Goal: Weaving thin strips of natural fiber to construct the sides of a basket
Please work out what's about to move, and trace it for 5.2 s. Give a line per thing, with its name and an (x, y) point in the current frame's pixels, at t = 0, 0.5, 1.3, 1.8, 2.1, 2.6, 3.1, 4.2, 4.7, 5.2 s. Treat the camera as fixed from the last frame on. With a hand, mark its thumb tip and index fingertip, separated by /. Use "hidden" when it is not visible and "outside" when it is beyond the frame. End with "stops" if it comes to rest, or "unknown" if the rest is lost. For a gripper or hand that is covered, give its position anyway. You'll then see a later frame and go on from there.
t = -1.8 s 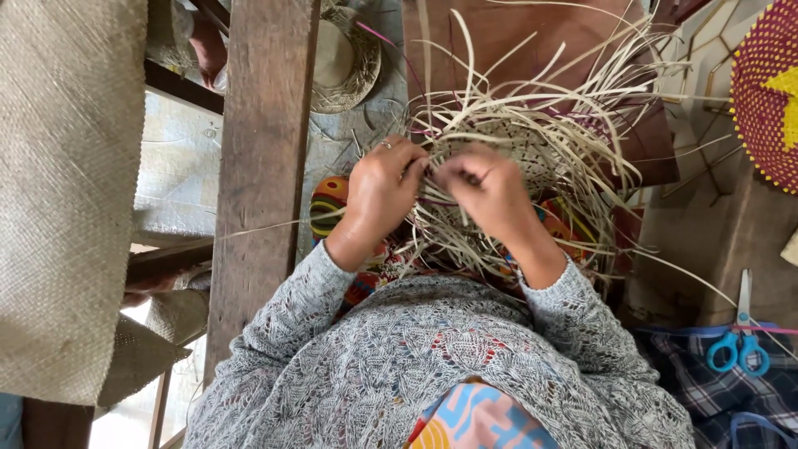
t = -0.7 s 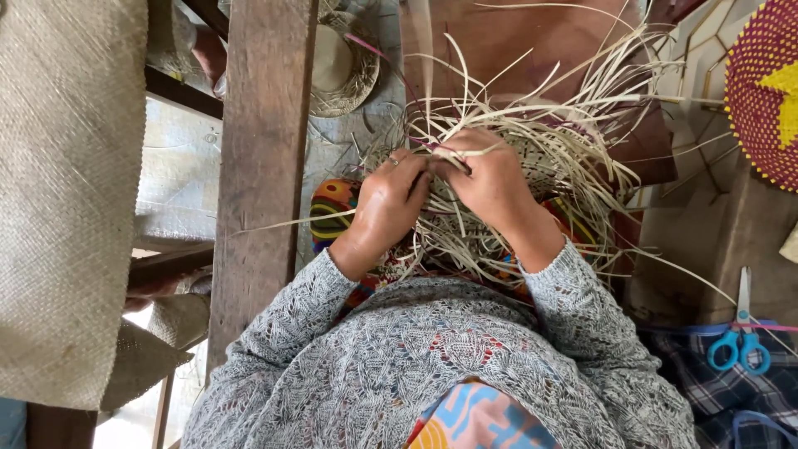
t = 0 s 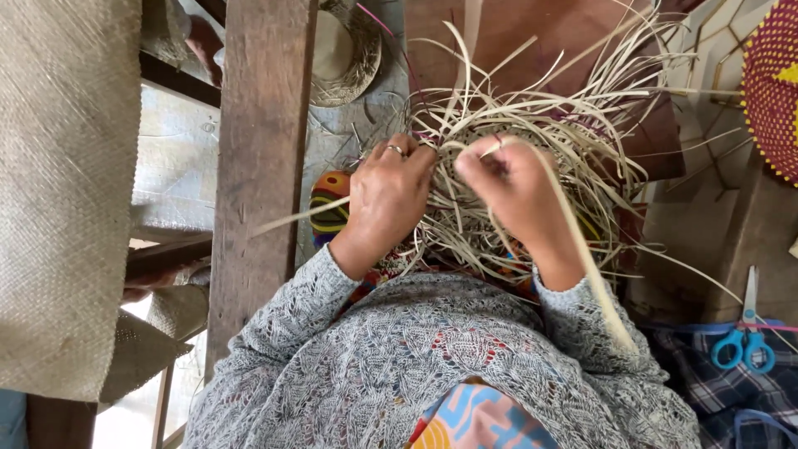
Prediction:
right hand: (458, 165)/(460, 175) (443, 191)/(454, 204) (445, 160)/(458, 155) (447, 155)/(462, 153) (429, 156)/(439, 154) (434, 164)/(438, 152) (439, 186)/(438, 184) (447, 157)/(445, 149) (439, 185)/(443, 181) (463, 190)/(449, 176)

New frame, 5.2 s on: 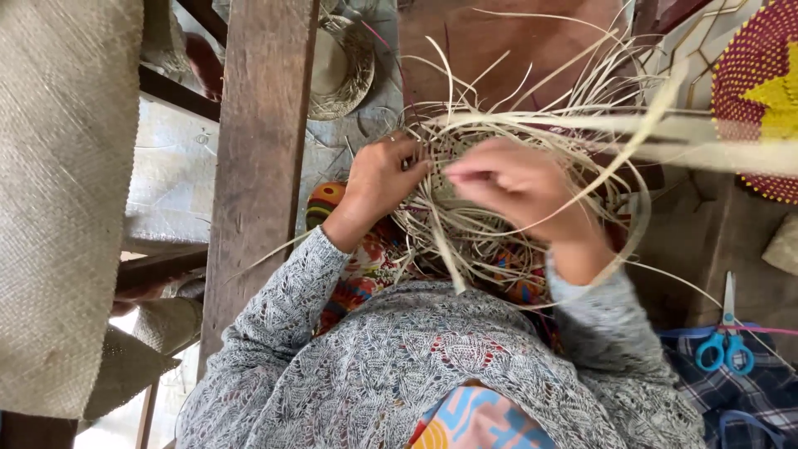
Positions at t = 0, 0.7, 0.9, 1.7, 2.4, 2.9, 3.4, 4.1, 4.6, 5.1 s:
left hand: (433, 168)/(419, 168) (405, 113)/(372, 91) (427, 176)/(412, 157) (412, 170)/(411, 163) (427, 172)/(412, 181) (430, 164)/(421, 161) (421, 168)/(406, 141) (414, 200)/(428, 190) (388, 142)/(401, 147) (396, 167)/(406, 170)
right hand: (462, 197)/(449, 184) (431, 210)/(428, 207) (427, 195)/(423, 177) (456, 160)/(455, 154) (411, 218)/(412, 220) (429, 180)/(428, 165) (391, 210)/(387, 216) (421, 172)/(421, 167) stops

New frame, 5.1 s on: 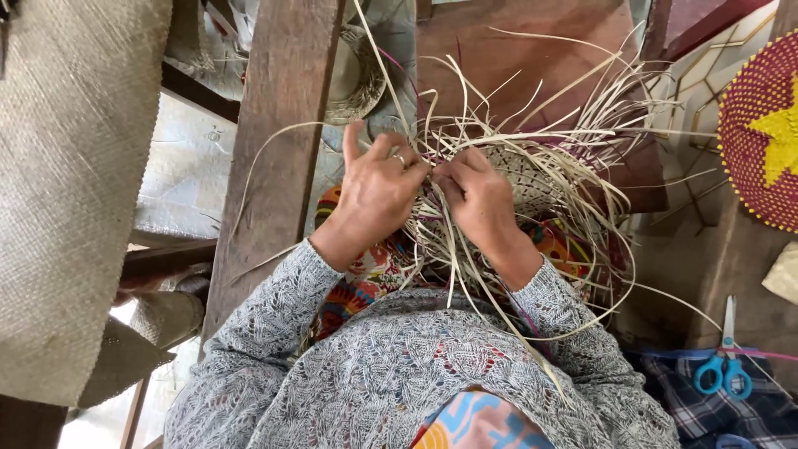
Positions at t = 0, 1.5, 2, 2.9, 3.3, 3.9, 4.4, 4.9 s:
left hand: (411, 170)/(420, 174) (432, 197)/(429, 200) (423, 193)/(428, 195) (434, 200)/(435, 194) (430, 189)/(435, 185) (434, 189)/(441, 188) (432, 194)/(435, 191) (434, 196)/(432, 194)
right hand: (435, 176)/(436, 176) (445, 182)/(438, 162) (452, 202)/(451, 197) (455, 187)/(452, 182) (479, 175)/(480, 170) (466, 181)/(461, 182) (471, 171)/(468, 173) (447, 180)/(448, 178)

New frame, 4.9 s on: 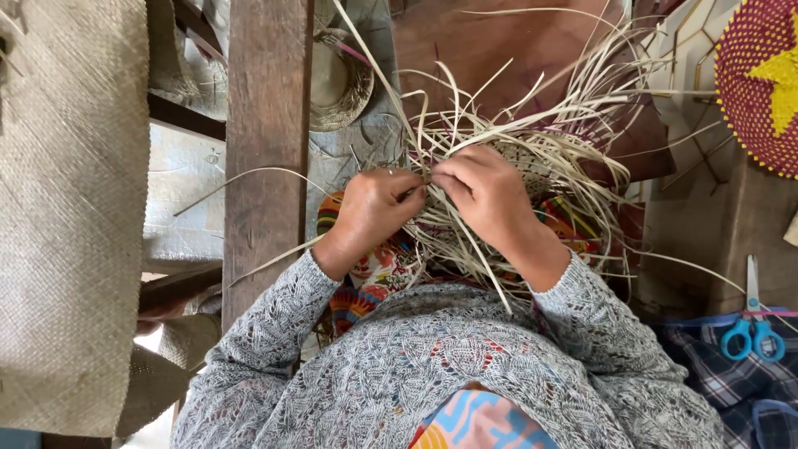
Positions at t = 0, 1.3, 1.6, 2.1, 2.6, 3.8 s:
left hand: (425, 193)/(423, 192) (435, 193)/(437, 193) (434, 193)/(439, 190) (436, 186)/(435, 180) (434, 180)/(438, 173) (441, 180)/(423, 182)
right hand: (436, 176)/(436, 173) (441, 203)/(441, 198) (462, 181)/(452, 192) (453, 169)/(462, 169) (439, 171)/(438, 160) (439, 212)/(440, 205)

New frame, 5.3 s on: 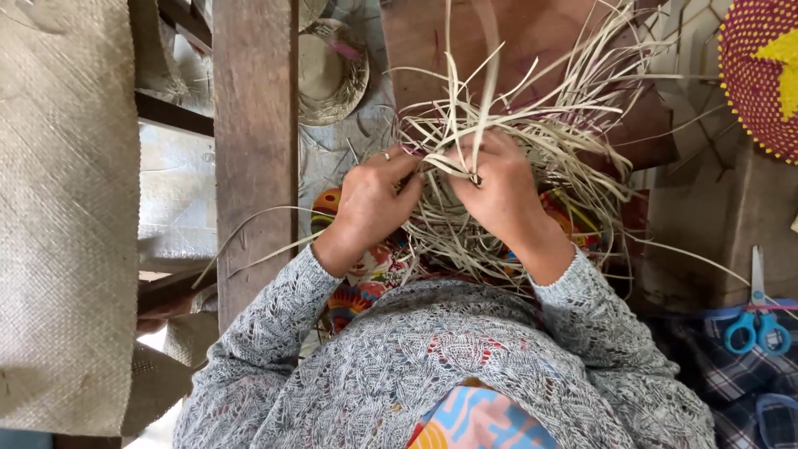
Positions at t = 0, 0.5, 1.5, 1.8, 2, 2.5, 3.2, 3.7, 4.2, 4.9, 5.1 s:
left hand: (424, 173)/(426, 169) (428, 185)/(421, 183) (424, 179)/(422, 179) (427, 179)/(419, 170) (427, 178)/(420, 166) (427, 184)/(417, 180) (411, 171)/(409, 174) (426, 157)/(417, 160) (411, 164)/(388, 154) (429, 174)/(389, 192) (417, 172)/(422, 166)
right hand: (444, 163)/(444, 164) (435, 159)/(439, 153) (444, 170)/(435, 174) (440, 161)/(439, 149) (438, 170)/(443, 161) (433, 158)/(432, 161) (661, 176)/(541, 185) (413, 202)/(389, 243) (402, 255)/(404, 264) (507, 208)/(489, 212) (447, 189)/(444, 173)

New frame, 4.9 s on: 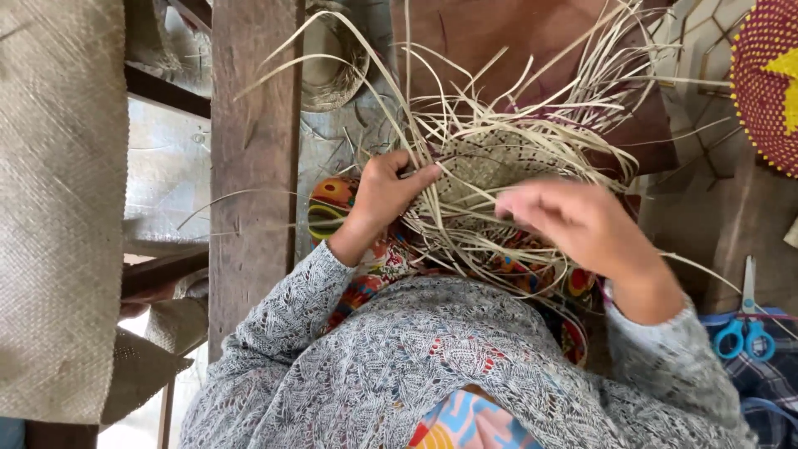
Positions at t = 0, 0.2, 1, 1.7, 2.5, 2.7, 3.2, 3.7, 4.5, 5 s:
left hand: (438, 168)/(396, 185) (424, 166)/(429, 159) (438, 166)/(430, 158) (459, 167)/(456, 154) (425, 224)/(402, 238) (420, 172)/(411, 154) (404, 172)/(414, 176) (412, 173)/(416, 173) (419, 180)/(423, 175) (418, 182)/(427, 179)
right hand: (519, 207)/(501, 210) (456, 184)/(455, 168) (589, 243)/(592, 227) (446, 165)/(437, 158) (448, 160)/(447, 160) (451, 164)/(453, 154) (443, 164)/(426, 120) (463, 159)/(461, 155) (459, 160)/(464, 159) (432, 191)/(431, 195)

